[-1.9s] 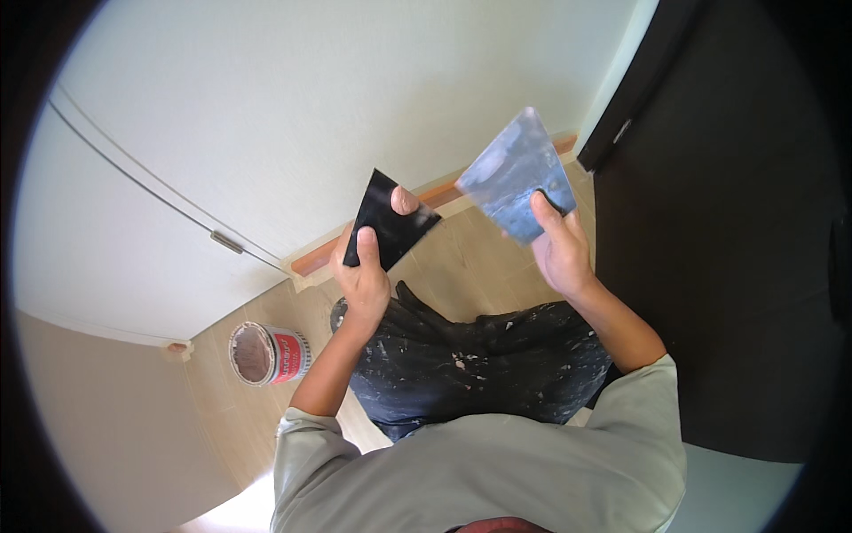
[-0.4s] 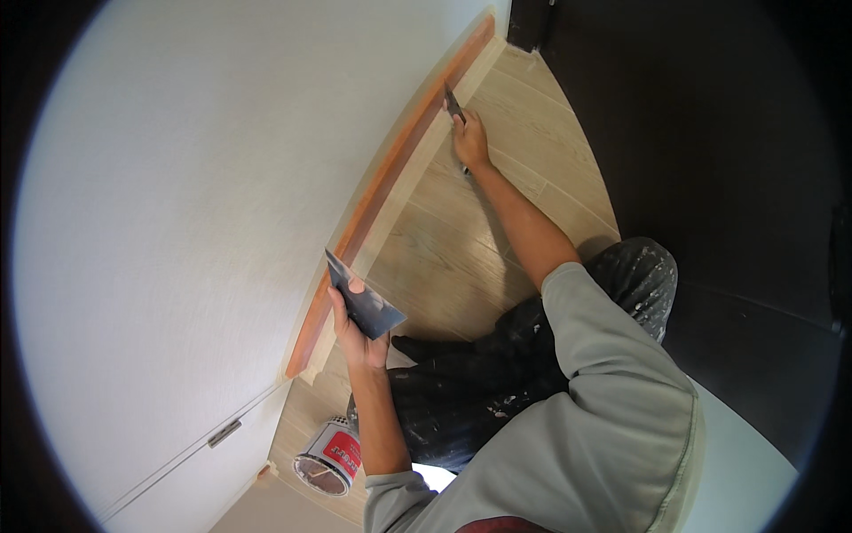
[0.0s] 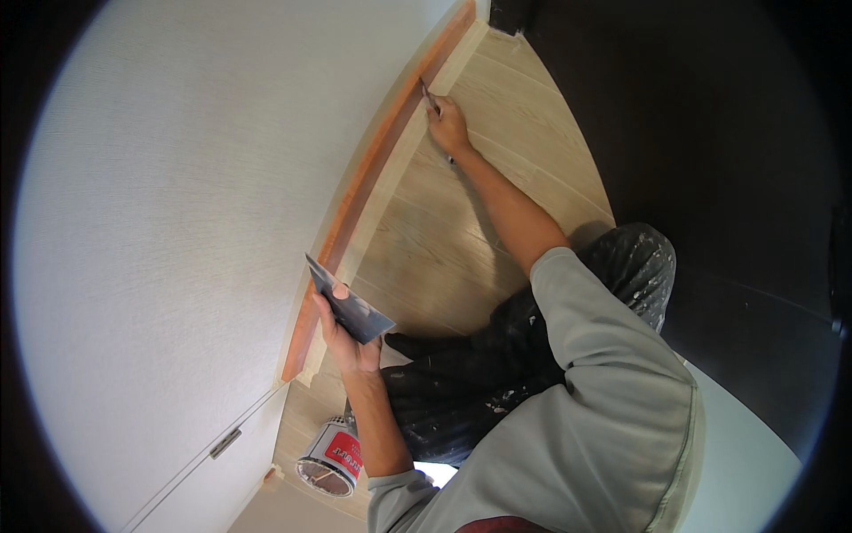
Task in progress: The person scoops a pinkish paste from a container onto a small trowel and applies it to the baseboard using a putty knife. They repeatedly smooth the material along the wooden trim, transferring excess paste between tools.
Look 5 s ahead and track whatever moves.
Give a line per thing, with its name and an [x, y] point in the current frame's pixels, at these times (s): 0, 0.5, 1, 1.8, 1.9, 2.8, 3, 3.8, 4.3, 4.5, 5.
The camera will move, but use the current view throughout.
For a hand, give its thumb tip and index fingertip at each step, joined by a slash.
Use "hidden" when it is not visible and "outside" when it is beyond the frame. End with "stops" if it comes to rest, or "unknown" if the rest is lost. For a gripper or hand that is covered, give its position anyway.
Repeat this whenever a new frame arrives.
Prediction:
dark blue steel scraper: [349, 305] [345, 304] [343, 303] [341, 303] [340, 301] [359, 303] [397, 375] [376, 468] [365, 292] [389, 264] [404, 279]
gray steel scraper: [430, 97] [401, 138] [454, 72] [415, 123] [409, 133] [429, 413] [424, 345] [458, 421] [455, 160] [469, 68] [478, 34]
left hand: [315, 296]/[332, 285] [310, 297]/[328, 285] [310, 296]/[325, 285] [309, 296]/[323, 285] [308, 296]/[322, 285] [334, 333]/[368, 311] [334, 369]/[357, 326] [396, 495]/[352, 449] [339, 297]/[342, 272] [353, 260]/[373, 244] [370, 265]/[392, 257]
right hand: [428, 107]/[429, 93] [398, 158]/[400, 135] [456, 86]/[457, 78] [417, 135]/[412, 113] [411, 147]/[405, 123] [452, 394]/[420, 426] [462, 343]/[416, 370] [513, 391]/[449, 411] [487, 149]/[441, 139] [470, 80]/[458, 71] [482, 45]/[482, 41]

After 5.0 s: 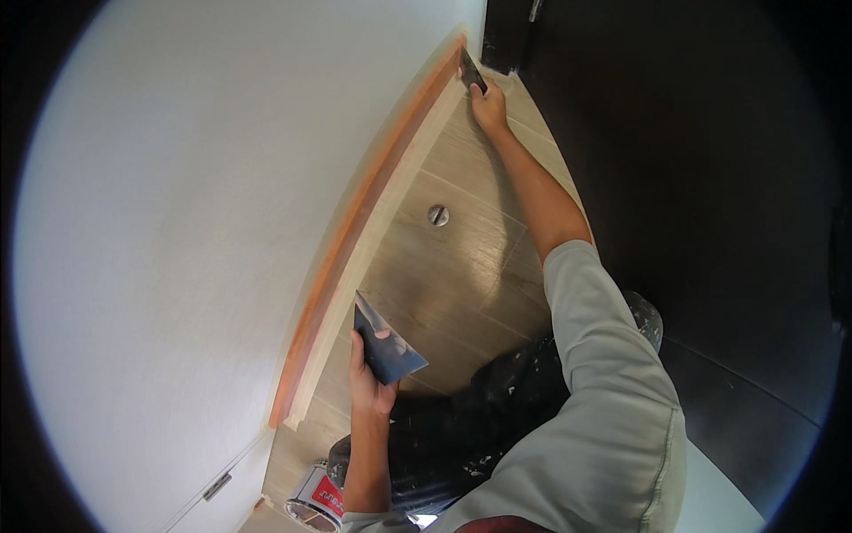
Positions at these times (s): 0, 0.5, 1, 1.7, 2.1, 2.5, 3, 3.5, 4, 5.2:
dark blue steel scraper: [385, 346] [379, 347] [377, 345] [372, 347] [373, 349] [367, 346] [368, 340] [365, 342] [383, 380] [400, 511]
gray steel scraper: [471, 72] [461, 69] [434, 120] [469, 70] [467, 67] [434, 122] [416, 188] [386, 252] [441, 383] [491, 467]
left hand: [350, 332]/[372, 323] [343, 335]/[370, 332] [339, 335]/[365, 325] [336, 336]/[356, 322] [338, 335]/[356, 325] [334, 331]/[352, 318] [333, 329]/[356, 323] [330, 332]/[351, 320] [336, 368]/[366, 354] outside/[388, 499]
right hand: [474, 85]/[475, 79] [459, 81]/[459, 71] [420, 138]/[425, 114] [470, 78]/[471, 69] [464, 78]/[463, 65] [434, 137]/[431, 112] [416, 209]/[415, 185] [392, 268]/[388, 245] [451, 393]/[434, 390] [509, 467]/[497, 457]

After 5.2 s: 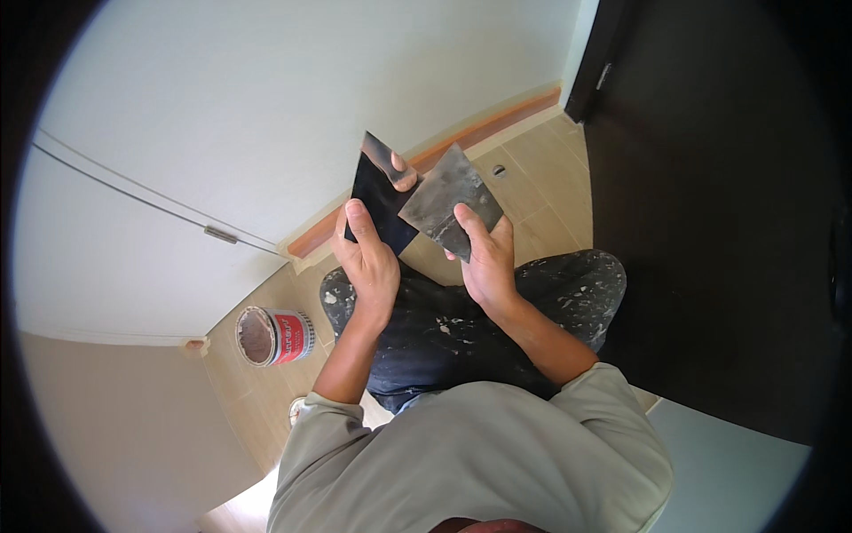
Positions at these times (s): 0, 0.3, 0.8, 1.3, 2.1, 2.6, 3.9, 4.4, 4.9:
dark blue steel scraper: [381, 193] [429, 239] [396, 211] [355, 237] [363, 226] [322, 251] [288, 277] stops
gray steel scraper: [451, 203] [476, 186] [416, 293] [473, 163] [438, 191] [520, 116] hidden [558, 98] [554, 104]
left hand: [350, 204]/[373, 202] [406, 223]/[408, 230] [365, 217]/[408, 218] [310, 221]/[343, 198] [358, 250]/[359, 208] [302, 236]/[319, 234] [283, 269]/[297, 258] stops
right hand: [463, 203]/[458, 200] [489, 189]/[479, 185] [445, 297]/[409, 297] [473, 182]/[456, 146] [460, 184]/[429, 180] [520, 122]/[509, 115] [556, 99]/[562, 97] [551, 98]/[559, 94] [551, 110]/[555, 104]

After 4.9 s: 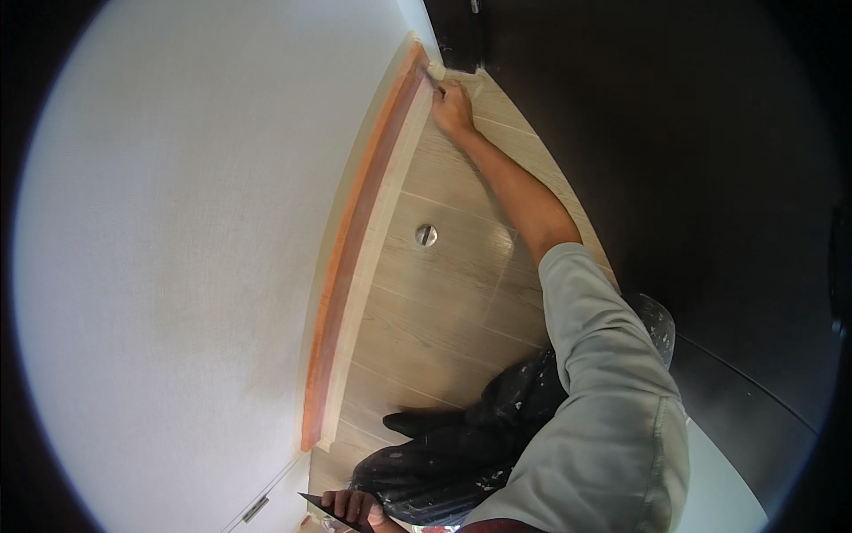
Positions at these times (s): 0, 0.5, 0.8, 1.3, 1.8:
gray steel scraper: [433, 81] [432, 64] [435, 64] [422, 104] [432, 59]
right hand: [434, 92]/[432, 79] [433, 69]/[433, 57] [429, 76]/[430, 57] [419, 115]/[417, 98] [435, 71]/[432, 55]

